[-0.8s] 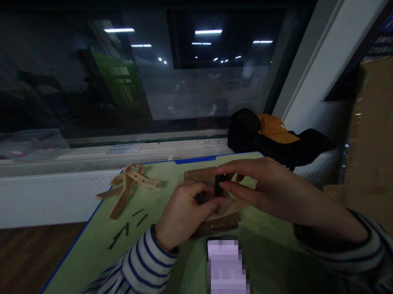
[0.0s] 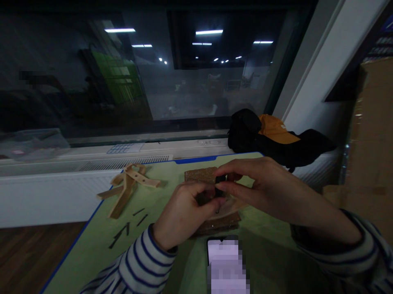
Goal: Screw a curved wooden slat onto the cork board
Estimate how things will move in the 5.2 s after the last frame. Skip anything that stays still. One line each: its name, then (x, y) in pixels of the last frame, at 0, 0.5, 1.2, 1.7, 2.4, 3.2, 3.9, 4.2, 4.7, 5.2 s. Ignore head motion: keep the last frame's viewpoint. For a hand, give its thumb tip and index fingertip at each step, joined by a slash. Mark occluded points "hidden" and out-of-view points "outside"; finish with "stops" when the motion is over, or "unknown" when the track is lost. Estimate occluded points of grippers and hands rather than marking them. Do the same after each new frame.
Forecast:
left hand: (221, 199)/(225, 194) (222, 197)/(224, 193) (220, 197)/(223, 194) (221, 197)/(219, 195) (220, 197)/(226, 195) (220, 199)/(223, 197) (220, 200)/(222, 196) (219, 197)/(220, 199) (220, 197)/(224, 202) (219, 199)/(221, 195)
right hand: (223, 187)/(214, 178) (228, 186)/(209, 181) (223, 186)/(214, 180) (221, 187)/(210, 174) (222, 190)/(210, 181) (223, 191)/(209, 187) (219, 191)/(209, 180) (219, 191)/(207, 178) (219, 192)/(207, 182) (218, 192)/(214, 182)

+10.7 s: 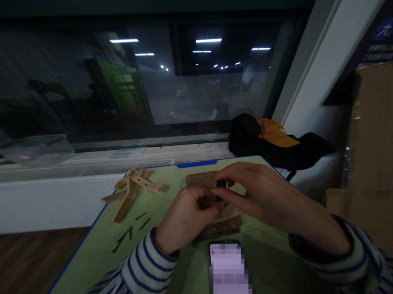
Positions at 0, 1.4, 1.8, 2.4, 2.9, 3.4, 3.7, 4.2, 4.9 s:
right hand: (218, 193)/(216, 184) (219, 195)/(215, 187) (225, 196)/(207, 186) (220, 194)/(214, 185) (224, 196)/(207, 188) (221, 193)/(217, 183) (220, 192)/(216, 182) (224, 193)/(210, 186) (218, 193)/(216, 185)

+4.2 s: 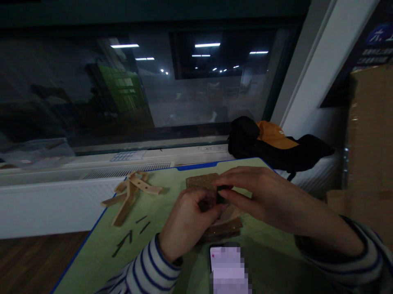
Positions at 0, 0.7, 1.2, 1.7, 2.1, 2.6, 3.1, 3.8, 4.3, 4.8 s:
right hand: (224, 195)/(210, 189) (218, 195)/(216, 187) (223, 197)/(208, 190) (218, 194)/(214, 187) (216, 194)/(213, 187) (224, 194)/(211, 191) (219, 194)/(220, 187) (222, 193)/(213, 190) (218, 196)/(218, 190) (223, 197)/(208, 189)

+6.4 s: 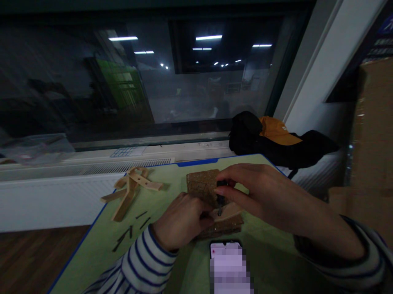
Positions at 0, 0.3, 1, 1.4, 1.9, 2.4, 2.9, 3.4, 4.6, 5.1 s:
left hand: (210, 221)/(210, 223) (211, 221)/(211, 224) (223, 202)/(221, 196) (224, 201)/(226, 200) (221, 201)/(227, 201) (223, 202)/(225, 199) (222, 204)/(228, 204) (223, 201)/(222, 201) (221, 203)/(224, 203) (219, 207)/(223, 204)

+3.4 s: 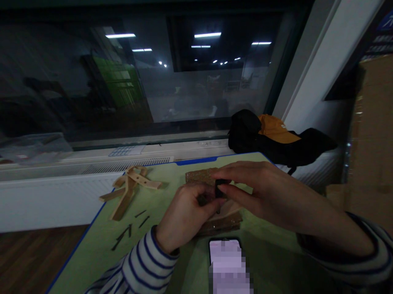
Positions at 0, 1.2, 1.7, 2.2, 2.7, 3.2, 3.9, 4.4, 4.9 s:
left hand: (222, 198)/(222, 199) (220, 201)/(223, 201) (218, 205)/(223, 202) (204, 220)/(207, 221) (203, 219)/(206, 220) (203, 220)/(205, 221) (219, 197)/(218, 197) stops
right hand: (223, 190)/(209, 186) (222, 193)/(211, 190) (221, 189)/(215, 183) (219, 189)/(210, 186) (223, 187)/(212, 183) (218, 187)/(214, 181) (220, 187)/(209, 177) (222, 185)/(213, 184) (219, 186)/(212, 182)

